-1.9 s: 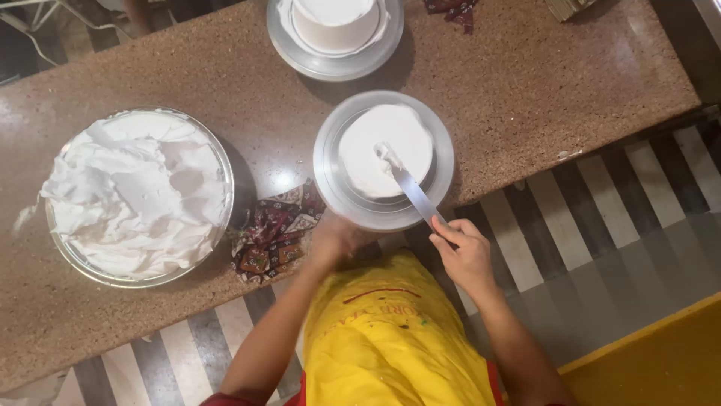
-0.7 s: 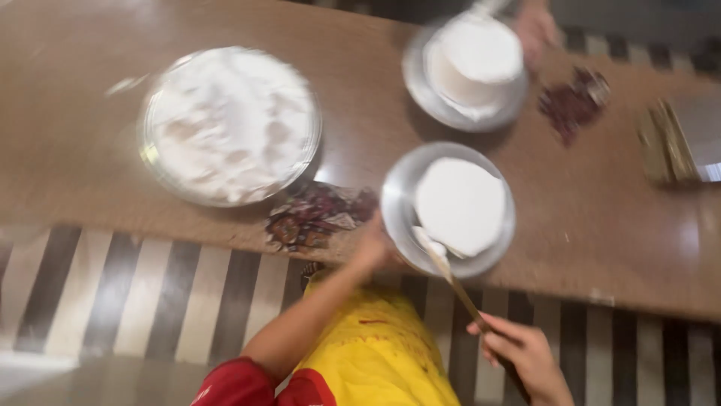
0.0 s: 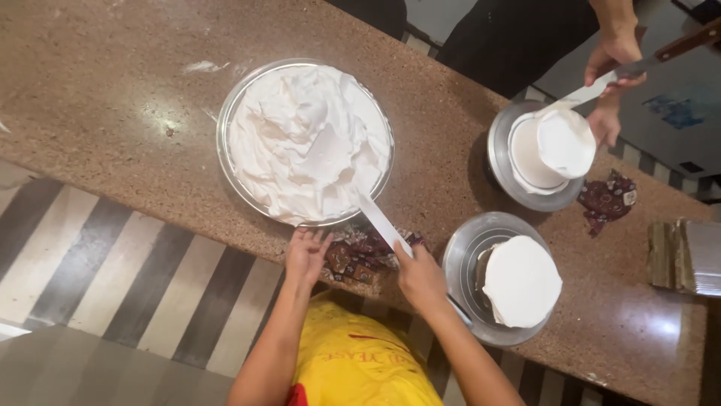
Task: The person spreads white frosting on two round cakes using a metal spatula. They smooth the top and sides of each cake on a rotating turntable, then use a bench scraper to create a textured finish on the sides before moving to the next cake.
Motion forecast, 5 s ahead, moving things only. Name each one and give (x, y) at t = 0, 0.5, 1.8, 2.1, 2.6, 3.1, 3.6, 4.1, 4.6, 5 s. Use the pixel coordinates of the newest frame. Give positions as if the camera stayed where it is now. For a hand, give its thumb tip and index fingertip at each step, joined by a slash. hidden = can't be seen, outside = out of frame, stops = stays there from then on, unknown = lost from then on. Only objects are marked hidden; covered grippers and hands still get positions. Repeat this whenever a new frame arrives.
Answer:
metal icing spatula with black handle: (400, 245) (447, 232) (592, 289) (610, 299) (610, 301) (599, 313) (587, 289) (442, 186) (483, 242) (600, 298)
round metal cake turntable: (498, 279) (498, 279) (509, 296) (507, 292) (509, 290) (509, 289) (498, 277) (472, 279) (496, 288) (506, 283)
round white frosted cake: (518, 281) (518, 281) (532, 303) (531, 299) (530, 297) (527, 298) (513, 280) (492, 280) (515, 290) (523, 285)
left hand: (320, 244)/(312, 221) (316, 243)/(313, 221) (456, 293)/(467, 288) (457, 295)/(468, 289) (460, 314)/(466, 304) (469, 310)/(468, 297) (460, 295)/(468, 295) (348, 246)/(326, 236) (471, 315)/(473, 314) (462, 305)/(474, 299)
right hand: (402, 262)/(396, 241) (443, 237)/(434, 220) (568, 297)/(566, 289) (575, 306)/(568, 296) (583, 310)/(565, 297) (569, 307)/(574, 304) (573, 304)/(560, 283) (442, 195)/(427, 182) (492, 241)/(485, 236) (585, 305)/(569, 279)

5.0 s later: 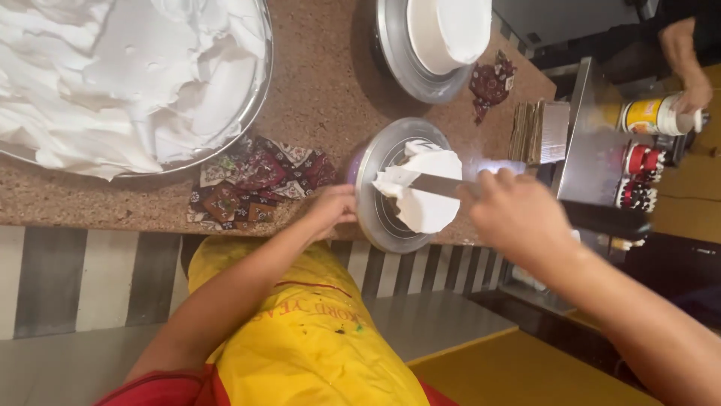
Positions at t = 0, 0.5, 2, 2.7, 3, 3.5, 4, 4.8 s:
metal icing spatula with black handle: (501, 200) (507, 209) (491, 210) (493, 214) (489, 213) (480, 220) (322, 171) (401, 263)
round metal cake turntable: (406, 186) (406, 183) (400, 175) (401, 173) (399, 170) (407, 171) (407, 171) (388, 163)
round white frosted cake: (425, 189) (426, 188) (422, 180) (423, 179) (423, 176) (427, 172) (427, 172) (399, 161)
left hand: (356, 206)/(367, 196) (358, 194)/(367, 180) (354, 182)/(360, 173) (340, 170)/(346, 156) (339, 176)/(345, 160) (330, 188)/(328, 172) (280, 208)/(288, 203) (275, 233)/(275, 231)
right hand: (487, 208)/(472, 181) (487, 217)/(467, 196) (465, 208)/(462, 200) (465, 216)/(461, 205) (462, 216)/(461, 208) (463, 227)/(461, 219) (323, 189)/(317, 167) (398, 273)/(407, 255)

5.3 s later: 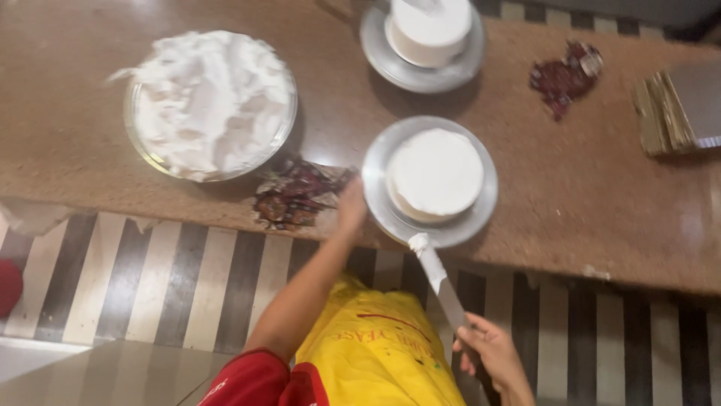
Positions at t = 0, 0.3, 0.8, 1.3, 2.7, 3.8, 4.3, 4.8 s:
metal icing spatula with black handle: (456, 316) (327, 193) (366, 221) (442, 239) stops
round metal cake turntable: (429, 182) (434, 183) (409, 178) (426, 181) (422, 174) (426, 186) stops
round white frosted cake: (435, 174) (444, 177) (417, 173) (434, 174) (429, 168) (433, 180) stops
left hand: (362, 179)/(370, 176) (350, 224)/(362, 221) (354, 198)/(357, 185) (381, 234)/(383, 223) (358, 167)/(360, 173) (371, 260)/(372, 264) (347, 210)/(347, 213) (379, 283)/(384, 287)
right hand: (461, 325)/(462, 307) (331, 213)/(328, 190) (365, 250)/(372, 226) (433, 261)/(438, 238) (437, 273)/(446, 252) (436, 267)/(442, 251) stops

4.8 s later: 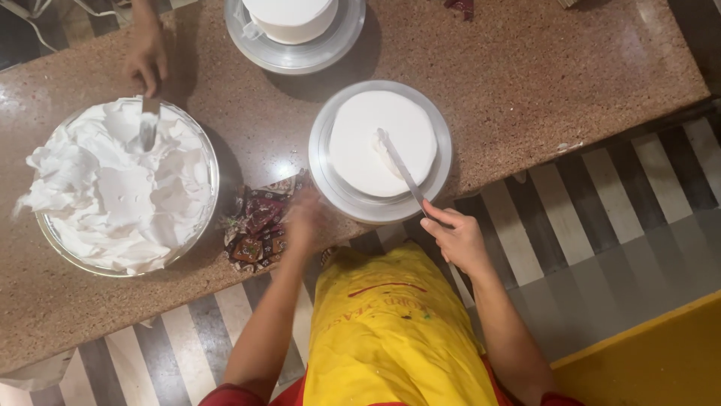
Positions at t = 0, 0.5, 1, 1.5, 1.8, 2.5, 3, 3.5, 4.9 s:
metal icing spatula with black handle: (418, 197) (410, 200) (346, 219) (288, 217) (415, 206) (415, 206) (395, 212) (299, 202) (542, 188)
round white frosted cake: (383, 144) (384, 145) (388, 145) (388, 145) (387, 137) (379, 143) (385, 143) (400, 146) (384, 148)
left hand: (381, 264)/(388, 266) (390, 265)/(396, 268) (336, 234)/(323, 197) (298, 255)/(302, 242) (318, 146)/(332, 147) (386, 271)/(387, 276) (379, 261)/(386, 257) (320, 230)/(311, 204) (467, 268)/(472, 256)
right hand: (424, 223)/(423, 204) (420, 223)/(419, 204) (363, 248)/(356, 226) (293, 227)/(279, 212) (424, 243)/(426, 218) (420, 230)/(422, 208) (413, 244)/(409, 223) (315, 226)/(309, 204) (536, 207)/(532, 177)

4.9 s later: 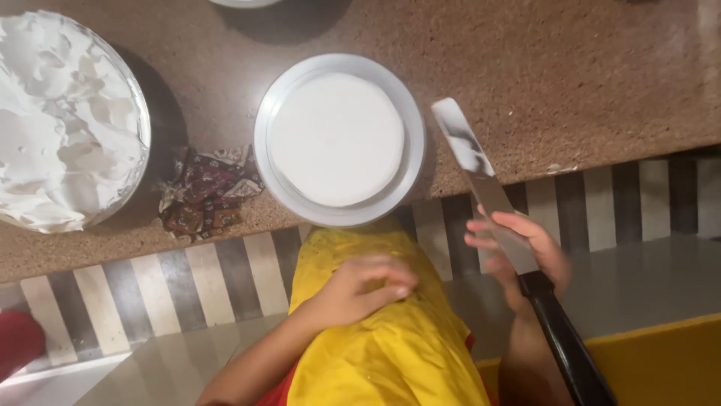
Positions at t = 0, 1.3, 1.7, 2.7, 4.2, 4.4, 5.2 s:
metal icing spatula with black handle: (507, 231) (452, 201) (567, 183) (224, 194) (459, 237) (454, 231) (537, 220)
round metal cake turntable: (339, 140) (359, 126) (335, 134) (324, 141) (353, 142) (352, 141) (335, 152)
round white frosted cake: (336, 140) (358, 136) (336, 135) (338, 134) (346, 153) (344, 152) (335, 158)
left hand: (403, 294)/(412, 282) (428, 240)/(439, 181) (233, 151)/(227, 134) (239, 214)/(250, 202) (419, 269)/(431, 200) (416, 265)/(428, 197) (226, 156)/(213, 130)
right hand: (493, 252)/(500, 213) (436, 205)/(436, 179) (534, 218)/(549, 163) (224, 205)/(238, 205) (438, 243)/(446, 208) (432, 237)/(439, 201) (542, 235)/(542, 194)

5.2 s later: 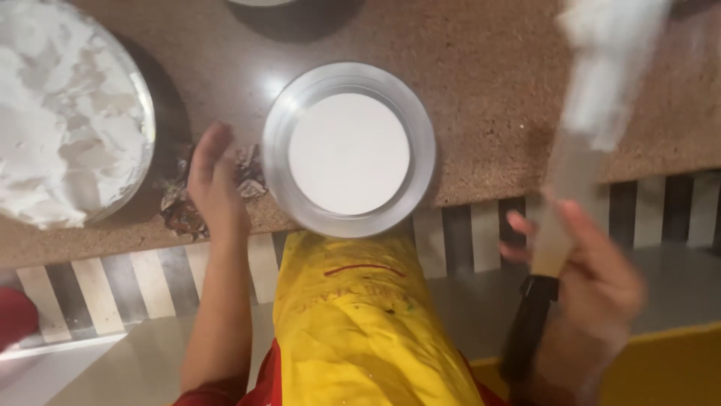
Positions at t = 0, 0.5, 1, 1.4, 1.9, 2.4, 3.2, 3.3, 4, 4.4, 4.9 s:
metal icing spatula with black handle: (558, 231) (278, 187) (231, 187) (513, 262) (513, 302) (462, 278) (457, 265) (455, 264) (447, 261) (467, 269) (566, 244)
round metal cake turntable: (349, 150) (349, 128) (349, 128) (356, 135) (333, 147) (346, 148) (349, 152) (349, 151) (344, 150) (347, 142) (346, 136)
round white frosted cake: (349, 155) (355, 125) (355, 125) (361, 132) (326, 154) (338, 159) (340, 166) (340, 166) (335, 164) (340, 154) (352, 135)
left hand: (239, 153)/(226, 126) (262, 206)/(248, 175) (233, 208)/(244, 194) (276, 116)/(290, 127) (368, 314)/(375, 310) (416, 309)/(426, 231) (416, 298)/(422, 224) (414, 299)/(421, 224) (404, 300)/(414, 228) (388, 290)/(413, 246) (303, 196)/(279, 156)
right hand: (562, 247)/(565, 205) (291, 204)/(299, 212) (232, 200)/(244, 200) (529, 306)/(515, 272) (505, 315)/(520, 266) (443, 280)/(450, 239) (436, 266)/(445, 229) (435, 266)/(444, 229) (427, 263)/(434, 229) (437, 273)/(449, 233) (554, 272)/(550, 261)

